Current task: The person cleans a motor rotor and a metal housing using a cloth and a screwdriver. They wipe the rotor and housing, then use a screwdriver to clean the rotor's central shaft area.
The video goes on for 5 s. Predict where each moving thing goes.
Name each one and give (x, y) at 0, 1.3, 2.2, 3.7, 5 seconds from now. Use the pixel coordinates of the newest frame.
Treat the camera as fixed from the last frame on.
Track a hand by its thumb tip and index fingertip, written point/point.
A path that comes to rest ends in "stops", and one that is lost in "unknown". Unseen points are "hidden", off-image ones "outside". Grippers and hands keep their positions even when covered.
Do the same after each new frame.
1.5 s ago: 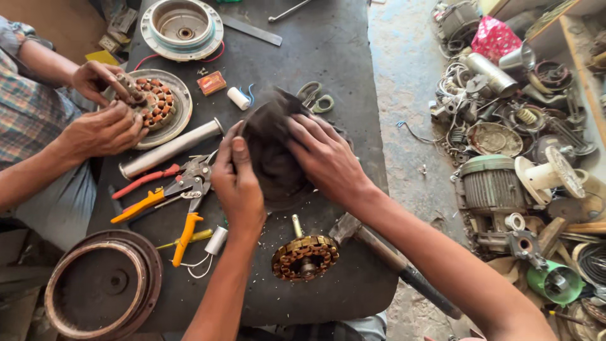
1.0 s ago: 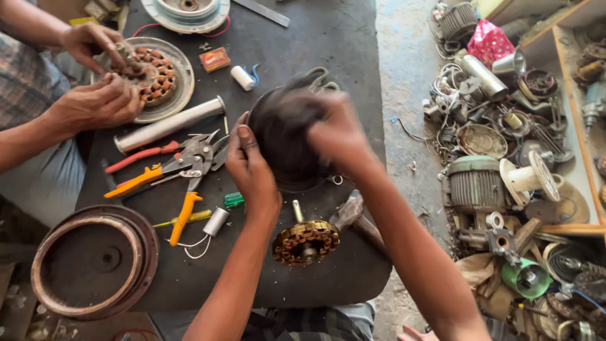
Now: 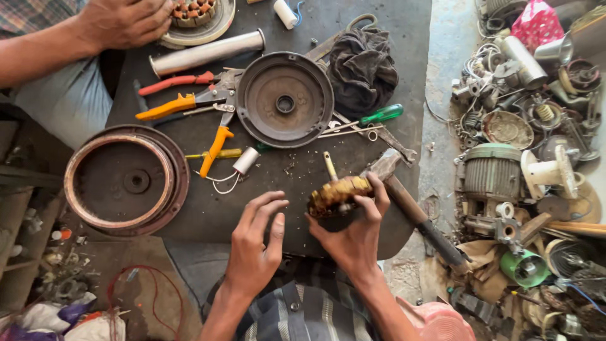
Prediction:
left hand: (278, 216)/(282, 201) (329, 235)/(281, 180) (346, 244)/(333, 167) (328, 232)/(350, 164) (231, 161)/(230, 149)
right hand: (309, 214)/(360, 194) (308, 206)/(378, 183) (360, 218)/(360, 203) (375, 221)/(351, 193) (377, 172)/(378, 160)

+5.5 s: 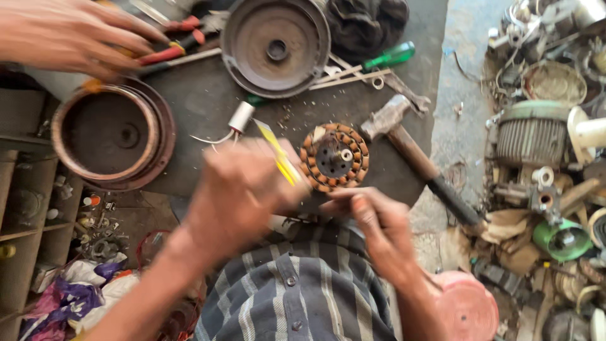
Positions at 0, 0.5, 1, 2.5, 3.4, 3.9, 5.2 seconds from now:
yellow screwdriver: (281, 159) (384, 193) (395, 186) (470, 173) (398, 185) (363, 205) (439, 202)
left hand: (281, 186)/(298, 182) (346, 191)/(331, 135) (348, 198)/(343, 118) (355, 193)/(340, 129) (349, 196)/(342, 130) (347, 192)/(342, 129) (349, 197)/(346, 127)
right hand: (357, 198)/(335, 196) (386, 201)/(392, 190) (386, 187)/(394, 173) (448, 165)/(463, 158) (383, 182)/(386, 163) (349, 205)/(360, 181) (418, 179)/(422, 172)

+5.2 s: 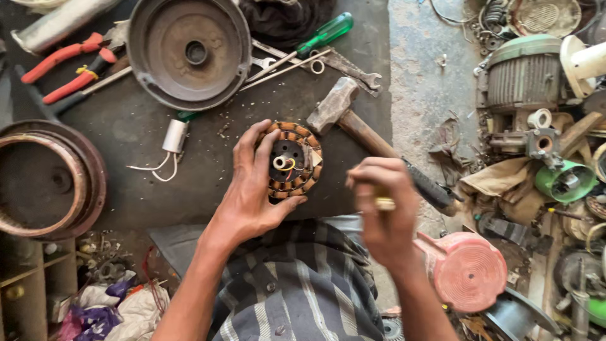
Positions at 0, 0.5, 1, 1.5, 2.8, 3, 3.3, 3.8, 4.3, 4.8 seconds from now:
copper-wound motor rotor with shaft: (288, 161) (284, 167) (281, 166) (281, 166) (272, 166) stops
yellow screwdriver: (382, 203) (317, 180) (315, 168) (307, 174) (307, 188) (321, 190) (303, 180) (329, 172) (319, 194) (309, 190)
left hand: (300, 203)/(276, 131) (297, 208)/(276, 136) (297, 207)/(275, 134) (295, 208)/(273, 136) (291, 206)/(263, 137) stops
right hand: (358, 179)/(358, 171) (296, 170)/(300, 161) (301, 168)/(295, 154) (300, 175)/(292, 160) (320, 192)/(297, 177) (330, 198)/(307, 183) (290, 188)/(289, 168) (316, 189)/(302, 171) (318, 191)/(304, 177) (314, 187)/(292, 163)

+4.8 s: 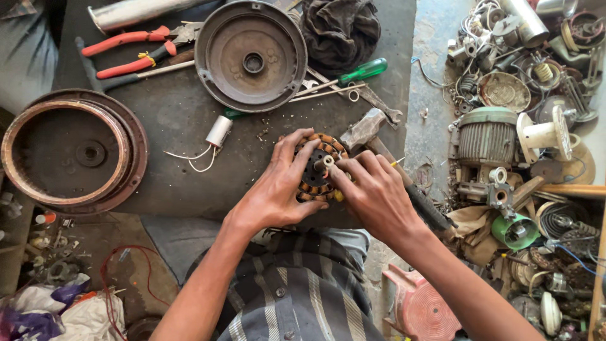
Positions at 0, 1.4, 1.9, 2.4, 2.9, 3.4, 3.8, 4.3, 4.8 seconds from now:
dark grey cloth: (341, 30) (341, 30) (341, 30) (341, 30) (341, 30) (341, 30) (341, 30) (334, 6) (262, 135)
copper-wound motor rotor with shaft: (319, 167) (317, 167) (318, 167) (320, 168) (318, 172) (316, 171) (297, 189) stops
yellow screwdriver: (343, 193) (382, 197) (576, 272) (381, 201) (352, 187) (478, 196) (483, 183) (352, 40) (336, 155)
left hand: (322, 208)/(316, 139) (313, 209)/(319, 140) (315, 210)/(317, 141) (319, 210)/(319, 141) (320, 211)/(317, 143) (318, 209)/(315, 141) (271, 205)/(262, 133) (126, 156)/(223, 118) (127, 86)/(206, 37)
right hand: (347, 191)/(333, 167) (382, 200)/(360, 183) (559, 266)/(537, 257) (361, 187)/(361, 167) (355, 185)/(341, 167) (457, 152)/(464, 155) (467, 149)/(466, 145) (349, 27)/outside (291, 136)/(299, 101)

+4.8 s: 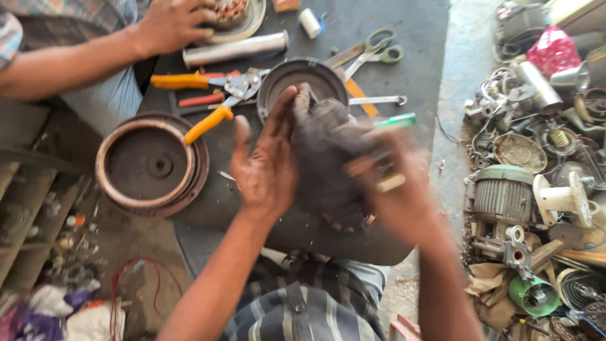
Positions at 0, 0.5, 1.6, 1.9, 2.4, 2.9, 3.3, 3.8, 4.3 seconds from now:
dark grey cloth: (331, 161) (303, 116) (308, 104) (280, 160) (267, 159) (352, 84) (287, 145) (295, 108) (347, 126)
yellow screwdriver: (388, 183) (318, 97) (355, 39) (326, 120) (278, 120) (408, 42) (348, 180) (314, 124) (393, 137)
left hand: (238, 116)/(296, 89) (295, 80)/(339, 55) (226, 140)/(281, 93) (136, 101)/(179, 27) (208, 121)/(249, 77) (221, 172)/(288, 111) (226, 131)/(271, 87) (264, 123)/(292, 93) (189, 150)/(256, 97)
right hand: (354, 164)/(363, 139) (311, 74)/(332, 70) outside/(356, 13) (302, 93)/(313, 73) (265, 97)/(280, 96) (390, 9)/(399, 14) (313, 151)/(315, 123) (296, 108)/(303, 89) (369, 108)/(367, 85)

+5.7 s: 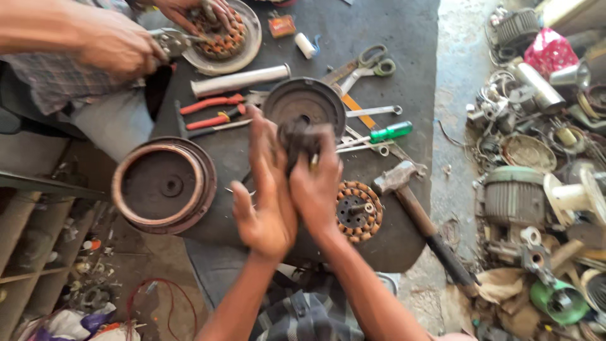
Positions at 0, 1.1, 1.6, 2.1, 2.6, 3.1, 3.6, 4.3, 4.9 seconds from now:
dark grey cloth: (298, 142) (324, 172) (318, 187) (322, 264) (310, 150) (298, 229) (219, 257) (352, 334) (348, 272)
yellow screwdriver: (314, 161) hidden (338, 210) (360, 260) (326, 175) (345, 240) (468, 289) (449, 300) (504, 325)
left hand: (240, 194)/(266, 125) (310, 200)/(308, 164) (330, 179)/(313, 136) (296, 245)/(329, 200) (288, 168)/(322, 145) (300, 240)/(287, 191) (209, 269)/(223, 241) outside/(347, 302) (333, 279)/(336, 272)
right hand: (302, 147)/(305, 135) (331, 143)/(320, 130) (305, 178)/(316, 170) (328, 235)/(329, 205) (307, 161)/(315, 138) (306, 250)/(288, 194) (445, 277)/(420, 243) (452, 281)/(431, 264) (512, 302)/(490, 287)

